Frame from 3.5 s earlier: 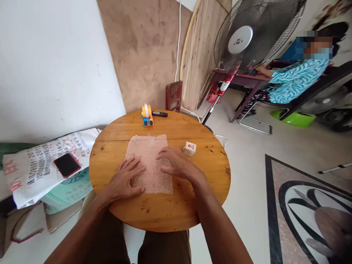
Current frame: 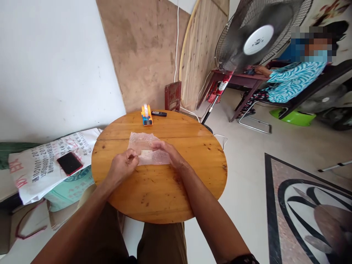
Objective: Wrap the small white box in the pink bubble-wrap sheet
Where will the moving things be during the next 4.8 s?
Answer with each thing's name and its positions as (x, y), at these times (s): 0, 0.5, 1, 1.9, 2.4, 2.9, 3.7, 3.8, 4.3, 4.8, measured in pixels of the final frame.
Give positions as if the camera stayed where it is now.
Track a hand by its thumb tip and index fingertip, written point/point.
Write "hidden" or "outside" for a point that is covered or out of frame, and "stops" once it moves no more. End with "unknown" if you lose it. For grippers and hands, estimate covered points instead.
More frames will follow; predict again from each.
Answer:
left hand: (135, 157)/(136, 160) (144, 149)/(141, 148) (145, 153)/(142, 153) (145, 153)/(142, 155) (146, 152)/(142, 153) (140, 149)/(138, 149) (135, 156)/(131, 157) (135, 156)/(131, 158) (144, 154)/(140, 156) unknown
right hand: (161, 141)/(153, 145) (156, 152)/(156, 151) (156, 150)/(159, 152) (158, 155)/(164, 156) (161, 150)/(158, 147) (147, 163)/(146, 158) (147, 163)/(142, 156) (146, 163)/(143, 157) (147, 163)/(144, 155) (149, 163)/(145, 144)

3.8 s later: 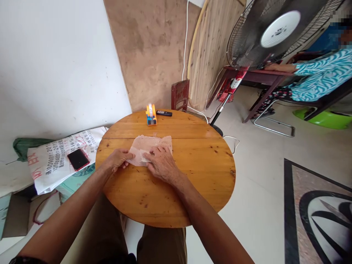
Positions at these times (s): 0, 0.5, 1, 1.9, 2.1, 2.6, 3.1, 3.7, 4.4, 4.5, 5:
pink bubble-wrap sheet: (149, 150) (153, 149) (155, 148) (155, 152) (157, 153) (155, 151) (148, 148) (148, 145) (150, 148) (152, 148) (153, 150)
left hand: (137, 155)/(133, 158) (146, 154)/(141, 156) unknown
right hand: (147, 164)/(145, 157) (149, 163)/(145, 155) (150, 163)/(148, 144) (162, 153)/(163, 142) (167, 159)/(172, 154) (164, 158)/(169, 161) (149, 149)/(152, 155) (150, 161)/(150, 158) (152, 156)/(151, 151) (154, 146)/(155, 146) (158, 142)/(156, 141)

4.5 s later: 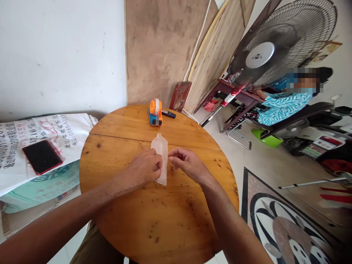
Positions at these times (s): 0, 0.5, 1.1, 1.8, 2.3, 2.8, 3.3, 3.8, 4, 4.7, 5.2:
left hand: (156, 168)/(157, 169) (157, 170)/(156, 166) (157, 168)/(161, 165) (158, 168)/(157, 162) (159, 167)/(162, 156) (159, 168)/(162, 163) (159, 167)/(162, 164) (159, 167)/(161, 163) (158, 168)/(161, 163) (158, 167)/(161, 167) (155, 166)/(153, 164)
right hand: (167, 158)/(167, 157) (167, 151)/(164, 149) (167, 148)/(163, 146) (169, 151)/(166, 151) (164, 156)/(158, 155) (165, 143)/(164, 138) (161, 132)/(163, 137) (161, 139)/(161, 134) (160, 140)/(160, 136) (159, 139)/(160, 135) (162, 149)/(162, 143)

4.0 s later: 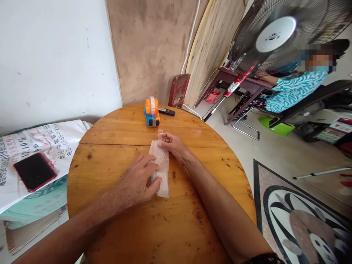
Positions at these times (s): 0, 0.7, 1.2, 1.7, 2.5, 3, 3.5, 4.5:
small white box: hidden hidden hidden hidden (158, 184) (160, 181) (157, 175) (157, 165)
pink bubble-wrap sheet: (161, 167) (159, 167) (159, 170) (158, 186) (156, 187) (159, 179) (156, 172) (157, 163)
left hand: (157, 177)/(159, 171) (156, 176)/(160, 176) (153, 175)/(150, 174) (151, 178)/(155, 175) (150, 192)/(158, 183) (159, 174)/(157, 172) (158, 165)/(158, 166) (164, 171)/(164, 154)
right hand: (157, 144)/(158, 138) (156, 143)/(158, 137) (157, 158)/(158, 149) (160, 189)/(152, 183) (159, 202)/(146, 198) (163, 167)/(160, 171) (168, 157)/(164, 152) (165, 165)/(167, 146)

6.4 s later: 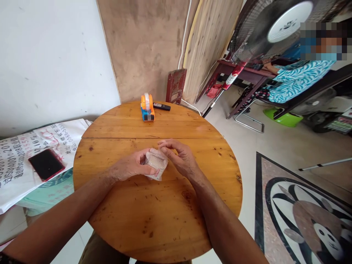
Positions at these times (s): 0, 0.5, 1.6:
small white box: (156, 165) (153, 162) (148, 160)
pink bubble-wrap sheet: (156, 164) (153, 161) (148, 158)
left hand: (158, 171)/(160, 160) (157, 164)/(158, 154) (148, 153)/(153, 148)
right hand: (162, 148)/(159, 150) (159, 151)/(155, 153) (156, 158)/(150, 154)

